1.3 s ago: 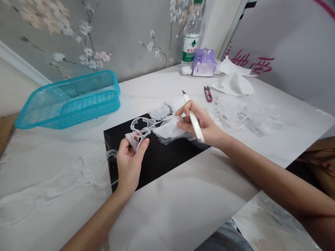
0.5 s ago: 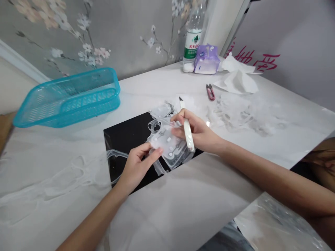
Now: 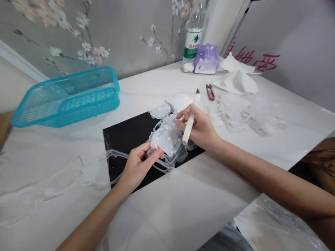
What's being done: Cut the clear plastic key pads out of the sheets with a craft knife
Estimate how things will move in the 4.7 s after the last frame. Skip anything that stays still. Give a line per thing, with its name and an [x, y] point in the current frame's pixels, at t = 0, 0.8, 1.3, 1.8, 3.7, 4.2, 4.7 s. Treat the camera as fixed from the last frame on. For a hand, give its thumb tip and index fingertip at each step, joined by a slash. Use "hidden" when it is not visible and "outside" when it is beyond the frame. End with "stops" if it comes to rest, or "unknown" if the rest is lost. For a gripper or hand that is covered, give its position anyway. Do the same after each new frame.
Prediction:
white craft knife: [191, 120] [238, 95] [245, 91] [191, 122] hidden hidden hidden
clear plastic key pad sheet: [166, 143] [170, 139] [172, 157] [121, 151] hidden hidden hidden
clear plastic sheet with several key pads: hidden hidden hidden hidden [141, 160] [127, 179] [138, 175]
clear plastic key pad: [167, 136] [208, 102] [226, 80] [174, 122] hidden hidden hidden
left hand: [162, 148]/[165, 154] [161, 149]/[160, 162] [161, 175]/[154, 182] [86, 146]/[92, 151] [77, 192]/[73, 172] [80, 174]/[89, 167] [105, 160]/[115, 156]
right hand: [176, 123]/[188, 121] [212, 89]/[209, 96] [230, 77]/[225, 83] [176, 126]/[171, 116] unknown

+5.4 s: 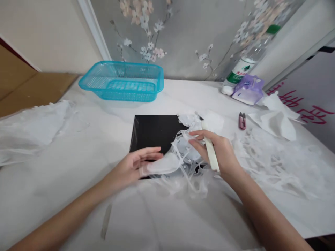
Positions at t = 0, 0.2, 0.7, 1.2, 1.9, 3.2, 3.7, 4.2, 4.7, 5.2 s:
white craft knife: [210, 148] [217, 138] [256, 147] [191, 181] [189, 181] [208, 179] [199, 179] [209, 169] [173, 171] [175, 176]
clear plastic sheet with several key pads: [178, 162] [173, 154] [174, 160] [167, 157] [167, 157] [167, 157] [167, 157] [167, 157] [170, 149] [170, 149]
clear plastic key pad: hidden [152, 150] [160, 155] [158, 155] [158, 155] [158, 155] [158, 155] [158, 155] [157, 148] [154, 151]
left hand: [158, 171]/[161, 150] [150, 150]/[152, 147] [151, 162]/[158, 147] [148, 161]/[157, 143] [148, 161]/[156, 143] [148, 161]/[156, 143] [149, 161]/[157, 143] [149, 161]/[153, 141] [148, 159]/[150, 161] [153, 160]/[141, 160]
right hand: [190, 140]/[189, 136] [200, 133]/[198, 131] [236, 128]/[224, 111] [169, 173]/[160, 172] [167, 172]/[159, 171] [172, 176]/[177, 185] [170, 175]/[182, 187] [175, 164]/[170, 167] [158, 164]/[160, 160] [158, 165]/[154, 159]

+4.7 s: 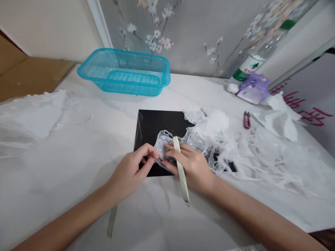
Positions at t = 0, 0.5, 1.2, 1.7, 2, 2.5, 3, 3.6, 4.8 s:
white craft knife: [181, 169] [186, 175] [221, 148] [273, 125] [220, 128] [205, 169] [238, 139] [248, 140] [203, 213]
clear plastic sheet with several key pads: [181, 146] [184, 147] [188, 152] [187, 159] [188, 159] [179, 159] [186, 152] [177, 149] [173, 147]
clear plastic key pad: [165, 145] [163, 148] [188, 134] [265, 100] [215, 119] hidden hidden hidden hidden
clear plastic key pad: hidden hidden hidden hidden hidden hidden [176, 159] [165, 156] [165, 155]
left hand: [155, 156]/[156, 158] [162, 158]/[148, 157] [158, 166]/[144, 167] [146, 162]/[145, 160] [148, 156]/[150, 155] [146, 148]/[147, 148] [136, 145]/[139, 141] [158, 164]/[162, 142] [161, 172]/[160, 141]
right hand: [165, 161]/[167, 157] [167, 162]/[163, 156] [203, 127]/[195, 132] [278, 101]/[258, 103] [207, 121]/[204, 119] [182, 163]/[181, 165] [216, 119]/[211, 114] [237, 116]/[217, 105] [163, 178]/[162, 184]

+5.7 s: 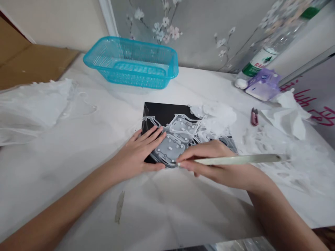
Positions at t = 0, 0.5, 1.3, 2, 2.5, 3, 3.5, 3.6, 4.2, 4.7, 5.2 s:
white craft knife: [233, 160] [183, 175] [199, 177] [265, 126] [228, 149] [188, 174] [219, 138] [221, 132] [192, 148] [221, 148] [223, 125]
clear plastic sheet with several key pads: [179, 139] [182, 135] [182, 136] [197, 141] [188, 154] [180, 148] [188, 142] [187, 141] [181, 143] [183, 142] [185, 145]
clear plastic key pad: [171, 148] [166, 145] [169, 148] [227, 118] hidden hidden hidden hidden hidden hidden hidden
left hand: [164, 166]/[165, 134] [144, 140]/[150, 142] [167, 153]/[166, 162] [156, 158]/[147, 166] [152, 159]/[144, 169] [163, 151]/[147, 160] [149, 146]/[146, 135] [145, 146]/[150, 133] [162, 148]/[157, 147] [162, 148]/[159, 142] [154, 143]/[157, 139]
right hand: [182, 164]/[178, 167] [169, 155]/[169, 157] [173, 151]/[169, 151] [241, 106]/[236, 112] unknown

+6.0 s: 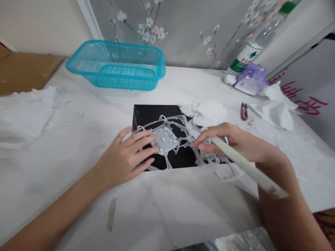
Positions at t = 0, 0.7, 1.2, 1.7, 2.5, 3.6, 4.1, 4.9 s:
white craft knife: [242, 162] [198, 148] [187, 146] [189, 134] [193, 136] [196, 137] [195, 134] [199, 136]
clear plastic sheet with several key pads: [170, 141] [164, 139] stops
left hand: [150, 156]/[157, 149] [165, 177]/[171, 152] [166, 177]/[170, 154] [166, 178]/[172, 155] stops
right hand: [200, 145]/[193, 148] [166, 148]/[171, 151] [164, 146]/[171, 151] [168, 148]/[177, 152] [170, 150]/[178, 152] [170, 150]/[181, 153] stops

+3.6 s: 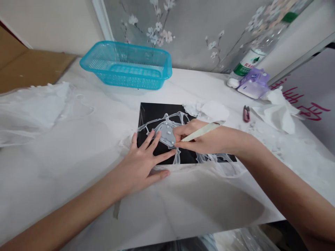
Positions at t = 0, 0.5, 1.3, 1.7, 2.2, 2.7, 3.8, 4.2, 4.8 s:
white craft knife: [200, 132] [199, 129] [202, 132] [205, 132] [206, 136] [208, 140] [183, 156] [187, 168] [191, 170]
left hand: [168, 172]/[175, 151] [169, 171]/[175, 151] [168, 171]/[175, 151] [168, 171]/[175, 151] [167, 171]/[176, 151] [169, 171]/[176, 150] [166, 155]/[166, 155] [162, 145]/[162, 151] [165, 151]/[165, 157]
right hand: [175, 144]/[185, 147] [174, 144]/[184, 146] [176, 144]/[185, 147] [177, 145]/[186, 148] [175, 145]/[184, 148] [180, 146]/[185, 150] [173, 143]/[168, 142] [168, 149]/[166, 147] [167, 160]/[167, 152]

